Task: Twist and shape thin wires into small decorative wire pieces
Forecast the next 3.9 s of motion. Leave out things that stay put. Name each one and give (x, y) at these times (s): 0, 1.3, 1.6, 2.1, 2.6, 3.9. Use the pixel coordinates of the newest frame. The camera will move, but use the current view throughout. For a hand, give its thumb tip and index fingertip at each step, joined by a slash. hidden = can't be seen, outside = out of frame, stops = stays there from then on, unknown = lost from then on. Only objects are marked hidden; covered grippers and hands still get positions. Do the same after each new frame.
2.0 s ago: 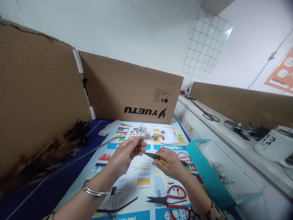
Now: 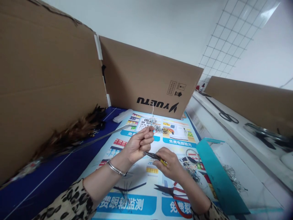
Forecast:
yellow-handled pliers: (158, 158) (157, 161) (157, 161) (183, 146) (183, 155) (169, 171)
thin wire strand: (152, 119) (155, 122) (159, 123) (163, 145) (165, 152) (168, 162)
left hand: (150, 130)/(152, 129) (153, 132)/(155, 134) (155, 133)/(157, 136) (163, 144)/(165, 147) (165, 149)/(167, 152) (169, 163)/(168, 167)
right hand: (154, 163)/(154, 158) (154, 164)/(155, 166) (154, 165)/(156, 165) (183, 150)/(182, 148) (183, 159)/(183, 158) (191, 161)/(191, 165)

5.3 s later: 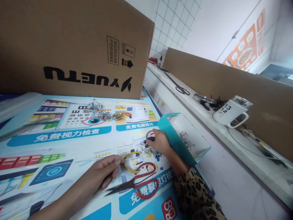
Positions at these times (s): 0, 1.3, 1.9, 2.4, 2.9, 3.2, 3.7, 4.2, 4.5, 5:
coil of silver wire: (152, 136) (152, 135) (146, 136) (157, 131) (143, 135) (134, 137) (143, 137) (148, 135) (151, 135) (128, 156)
thin wire strand: (123, 157) (123, 158) (123, 158) (122, 159) (116, 155) (115, 151) (115, 154) stops
left hand: (122, 159)/(125, 161) (122, 160)/(126, 164) (123, 160)/(126, 164) (121, 161)/(125, 165) (115, 157)/(119, 156) stops
right hand: (148, 140)/(153, 130) (149, 139)/(152, 129) (144, 142)/(146, 129) (155, 132)/(156, 126) unknown

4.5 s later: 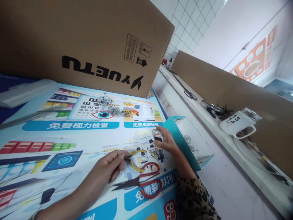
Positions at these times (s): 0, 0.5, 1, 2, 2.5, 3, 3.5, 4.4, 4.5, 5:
coil of silver wire: (157, 136) (135, 154) (139, 153) stops
thin wire strand: (126, 153) (126, 152) (121, 144) (153, 132) (146, 136) stops
left hand: (125, 153)/(128, 153) (125, 153)/(128, 153) (118, 148)/(120, 145) (144, 137)/(151, 134) (142, 137)/(142, 138) stops
right hand: (156, 141)/(157, 127) (137, 156)/(133, 142) (154, 137)/(151, 135) (154, 136)/(152, 137) (152, 136)/(151, 136) (149, 137)/(147, 137) stops

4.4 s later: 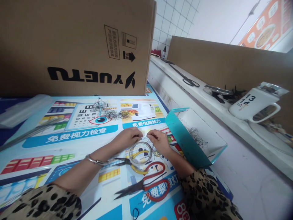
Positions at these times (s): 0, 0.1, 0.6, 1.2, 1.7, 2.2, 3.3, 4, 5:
thin wire strand: (145, 136) (145, 136) (145, 136) (145, 135) (145, 135) (145, 135) (147, 134) (150, 135) (151, 135)
left hand: (140, 137)/(143, 138) (140, 137)/(143, 138) (140, 137)/(143, 139) (140, 137)/(143, 138) (140, 137)/(143, 138) (140, 137)/(143, 139) (144, 131)/(143, 133) (142, 135)/(144, 129) (145, 134)/(144, 132)
right hand: (149, 135)/(147, 136) (149, 136)/(147, 136) (150, 135)/(148, 135) (149, 135)/(147, 135) (149, 135)/(147, 135) (149, 136)/(147, 135) (154, 133)/(152, 134) (157, 137)/(154, 138) (156, 136)/(153, 137)

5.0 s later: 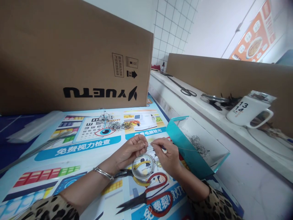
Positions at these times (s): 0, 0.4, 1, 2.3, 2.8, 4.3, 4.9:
thin wire strand: (151, 144) (151, 144) (151, 144) (151, 144) (151, 144) (146, 147) (154, 138)
right hand: (156, 145)/(153, 147) (155, 145)/(152, 147) (156, 145)/(153, 146) (155, 145)/(152, 146) (155, 145)/(152, 147) (151, 151)/(146, 147) (165, 139)/(162, 137)

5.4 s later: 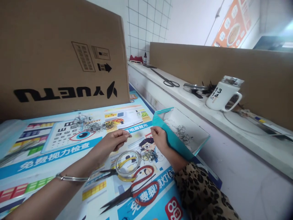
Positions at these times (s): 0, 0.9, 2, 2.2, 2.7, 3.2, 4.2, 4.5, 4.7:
left hand: (130, 135)/(131, 136) (137, 135)/(139, 136) (138, 135)/(139, 137) (138, 134)/(139, 137) (138, 135)/(138, 138) (138, 135)/(138, 138) (139, 134)/(143, 133) (141, 136)/(142, 137) (142, 136)/(143, 137)
right hand: (153, 130)/(150, 129) (149, 136)/(143, 134) (149, 137)/(142, 135) (148, 136)/(142, 135) (148, 136)/(142, 134) (148, 137)/(141, 134) (153, 134)/(147, 133) (153, 137)/(147, 135) (153, 137)/(147, 136)

